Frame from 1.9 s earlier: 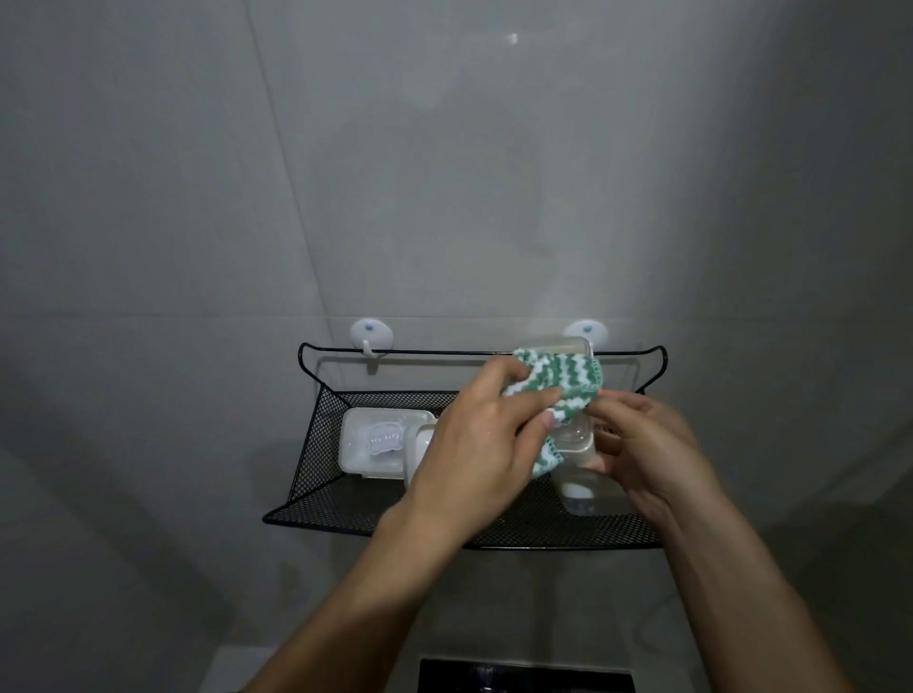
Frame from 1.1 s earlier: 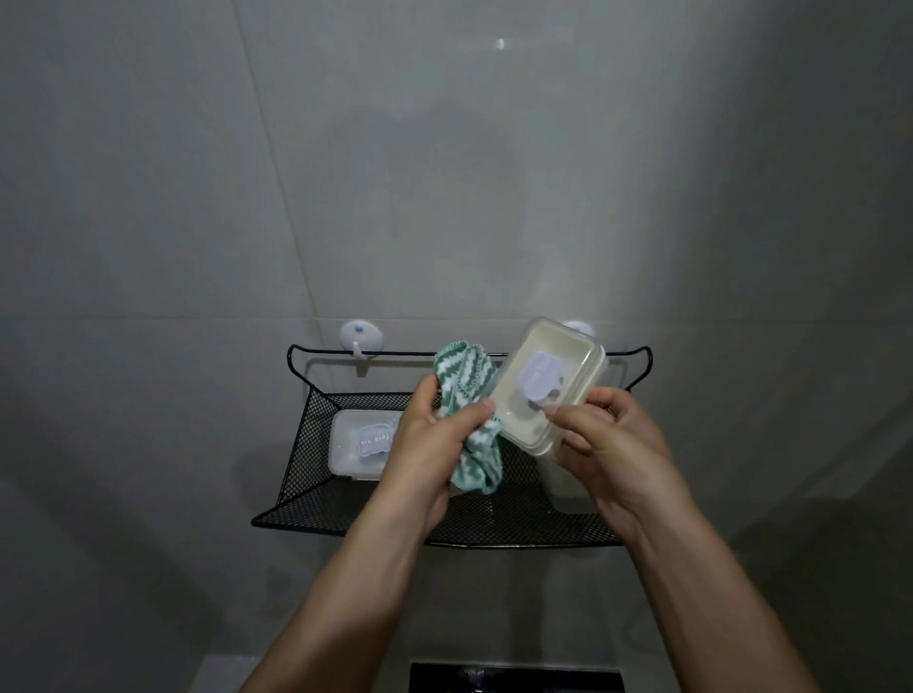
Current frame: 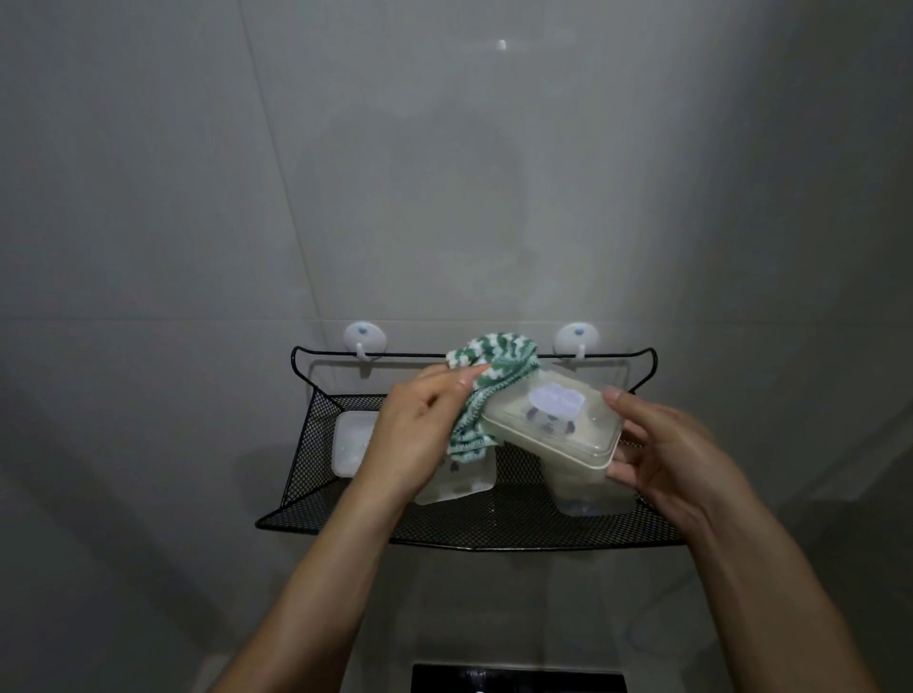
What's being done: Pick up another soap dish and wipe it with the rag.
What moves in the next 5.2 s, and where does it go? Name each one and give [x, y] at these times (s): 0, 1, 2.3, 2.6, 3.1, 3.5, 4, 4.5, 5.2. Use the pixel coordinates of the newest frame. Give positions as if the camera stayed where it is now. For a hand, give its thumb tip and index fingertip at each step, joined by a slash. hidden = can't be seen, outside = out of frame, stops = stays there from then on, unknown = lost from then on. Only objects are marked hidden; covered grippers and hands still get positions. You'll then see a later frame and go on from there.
cream soap dish with clear hinged lid: [552, 414] [542, 394] [553, 422] [537, 427] [540, 403] [522, 416] [508, 390] [547, 394] [538, 390]
green and white striped rag: [488, 380] [489, 393] [546, 363] [496, 377] [459, 431] [449, 451] [449, 482] [460, 463] [484, 384]
left hand: [474, 368]/[500, 360] [494, 388]/[479, 370] [545, 353]/[542, 337] [493, 352]/[492, 340] [450, 417]/[451, 399] [472, 448]/[452, 376] [486, 396]/[483, 389] [443, 484]/[460, 405] [482, 341]/[483, 321]
right hand: [599, 401]/[579, 399] [561, 391]/[564, 393] [560, 405]/[544, 387] [562, 416]/[544, 400] [567, 393]/[562, 400] [560, 382]/[548, 392] [539, 409]/[537, 385] [553, 416]/[563, 383] [544, 407]/[558, 376]

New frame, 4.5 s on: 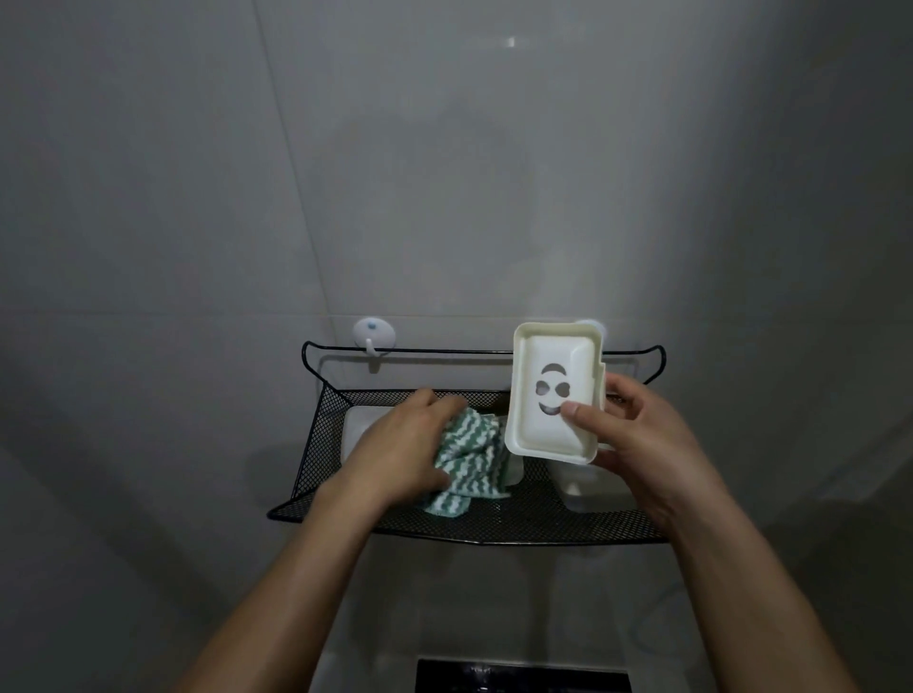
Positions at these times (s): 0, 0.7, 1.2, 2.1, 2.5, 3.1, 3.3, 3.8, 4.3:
cream soap dish with clear hinged lid: [555, 390] [547, 386] [554, 392] [554, 361] [560, 366] [564, 356] [573, 355] [560, 351] [542, 383]
green and white striped rag: [468, 457] [494, 378] [543, 358] [537, 451] [518, 422] [569, 461] [534, 418] [531, 425] [475, 361]
left hand: [451, 478]/[468, 401] [492, 336]/[493, 316] [557, 350]/[564, 322] [530, 420]/[551, 411] [514, 406]/[513, 413] [550, 431]/[563, 419] [524, 408]/[530, 401] [527, 429]/[517, 417] [469, 394]/[460, 401]
right hand: [561, 411]/[571, 379] [552, 403]/[566, 372] [538, 417]/[541, 367] [560, 390]/[569, 351] [566, 394]/[577, 351] [567, 391]/[577, 350] [577, 384]/[592, 344] [567, 370]/[573, 347] [572, 375]/[569, 366]

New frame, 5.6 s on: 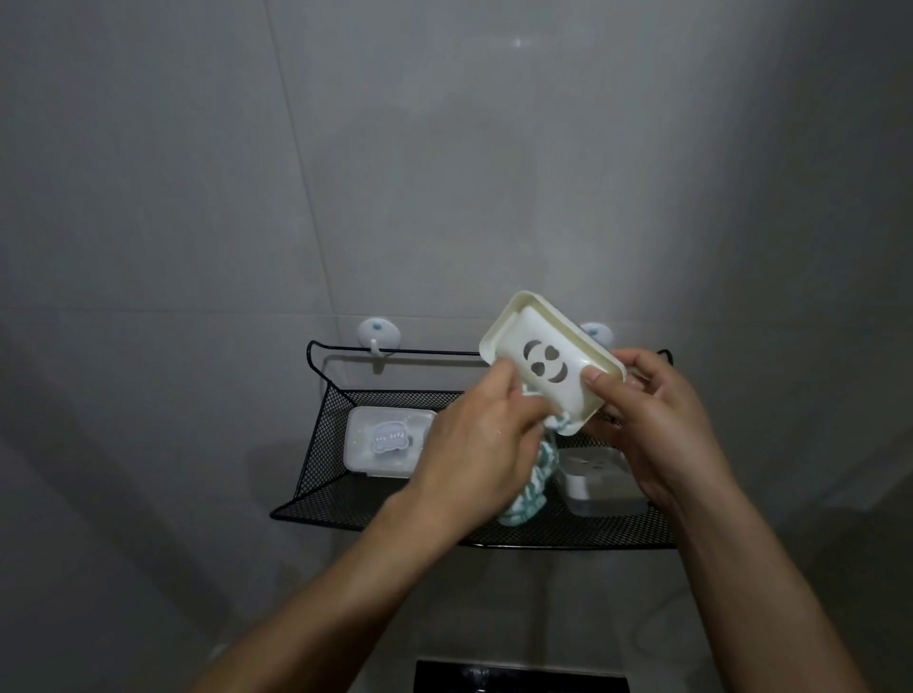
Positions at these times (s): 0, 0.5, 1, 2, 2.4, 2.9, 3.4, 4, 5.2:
cream soap dish with clear hinged lid: [551, 361] [554, 386] [560, 376] [529, 395] [519, 413] [525, 409] [561, 398] [566, 392] [521, 381]
green and white striped rag: [538, 464] [451, 356] [525, 397] [440, 485] [440, 485] [440, 485] [457, 473] [422, 411] [510, 374]
left hand: [548, 414]/[558, 402] [548, 353]/[549, 345] [541, 435]/[552, 423] [496, 403]/[483, 350] [420, 287]/[463, 354] [464, 383]/[475, 378] [448, 501]/[461, 449] [413, 375]/[422, 363] [487, 348]/[483, 352]
right hand: [586, 371]/[592, 361] [578, 366]/[563, 348] [602, 369]/[598, 335] [559, 434]/[574, 350] [565, 465]/[572, 351] [580, 424]/[565, 375] [619, 410]/[593, 392] [619, 404]/[602, 381] [551, 391]/[539, 361]

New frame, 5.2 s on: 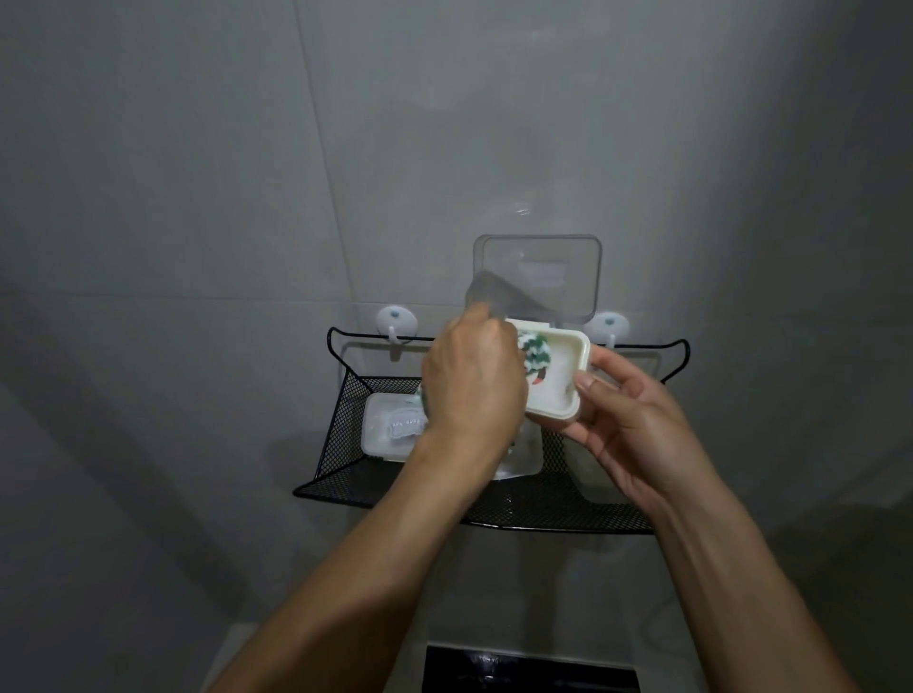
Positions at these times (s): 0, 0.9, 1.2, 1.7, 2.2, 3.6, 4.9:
cream soap dish with clear hinged lid: [538, 367] [557, 346] [567, 361] [578, 371] [568, 385] [541, 344] [598, 406]
green and white striped rag: [529, 357] [587, 379] [542, 408] [537, 415] [507, 400] [581, 379] [477, 463]
left hand: [505, 334]/[500, 338] [597, 381]/[595, 380] [567, 380]/[560, 366] [560, 409]/[556, 378] [515, 419]/[526, 387] [599, 382]/[602, 365] [488, 319]/[487, 339]
right hand: [568, 377]/[556, 348] [598, 370]/[597, 346] [602, 378]/[604, 360] [620, 379]/[616, 366] [614, 388]/[612, 376] [584, 377]/[563, 350] [577, 333]/[584, 339]

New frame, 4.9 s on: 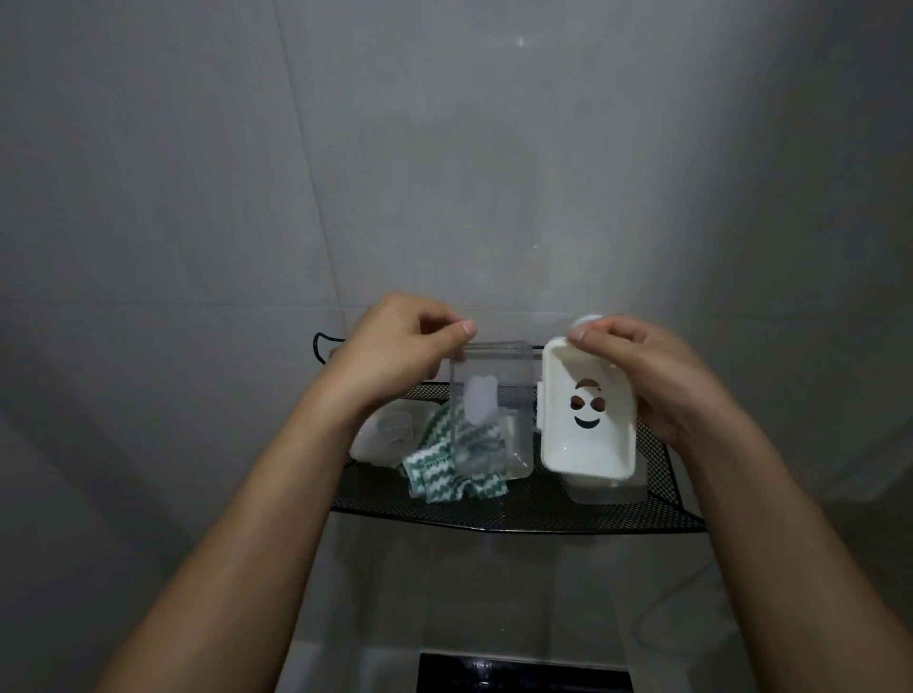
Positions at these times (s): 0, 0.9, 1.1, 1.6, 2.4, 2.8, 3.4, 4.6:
cream soap dish with clear hinged lid: [582, 407] [531, 307] [546, 317] [587, 323] [605, 331] [591, 325] [565, 321] [563, 318]
green and white striped rag: [454, 460] [454, 460] [454, 460] [471, 448] [473, 459] [450, 402] [510, 423] [524, 374]
left hand: [473, 323]/[473, 343] [452, 389]/[470, 401] [465, 399]/[479, 411] [483, 453]/[466, 408] [472, 430]/[470, 419] [452, 364]/[451, 355] [516, 384]/[514, 357] [509, 386]/[520, 377]
right hand: [561, 336]/[567, 342] [582, 368]/[548, 375] [577, 371]/[548, 380] [628, 376]/[592, 377] [642, 385]/[606, 382] [628, 382]/[597, 380] [601, 380]/[569, 380] [587, 377]/[561, 372]

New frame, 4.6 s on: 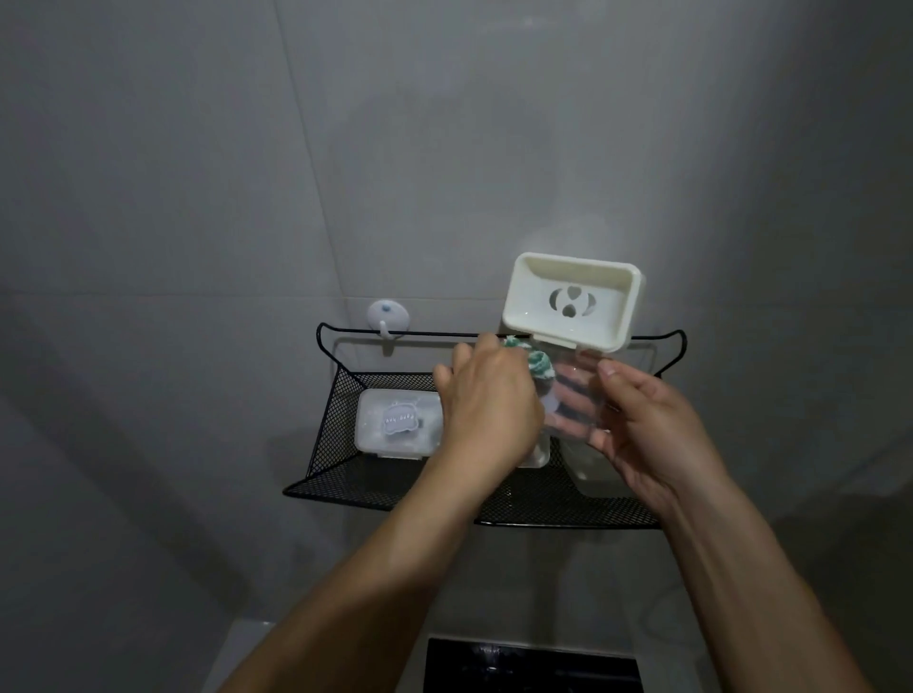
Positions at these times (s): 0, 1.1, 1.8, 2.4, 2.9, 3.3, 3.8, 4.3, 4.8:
cream soap dish with clear hinged lid: [572, 307] [581, 306] [579, 310] [556, 314] [563, 308] [562, 317] [579, 321] [577, 316] [599, 297]
green and white striped rag: [532, 366] [566, 421] [547, 423] [563, 395] [408, 359] [387, 384] [418, 399] [487, 415] [527, 410]
left hand: [516, 377]/[527, 368] [553, 409]/[601, 407] [543, 407]/[581, 413] [572, 399]/[592, 393] [506, 353]/[499, 359] [485, 381]/[484, 383] [413, 358]/[429, 348] [496, 375]/[506, 343] [494, 378]/[492, 349]
right hand: [597, 368]/[570, 363] [605, 372]/[569, 368] [605, 381]/[575, 370] [582, 381]/[554, 372] [585, 375]/[560, 368] [588, 382]/[560, 375] [605, 388]/[577, 380] [607, 377]/[576, 372] [608, 365]/[593, 357]

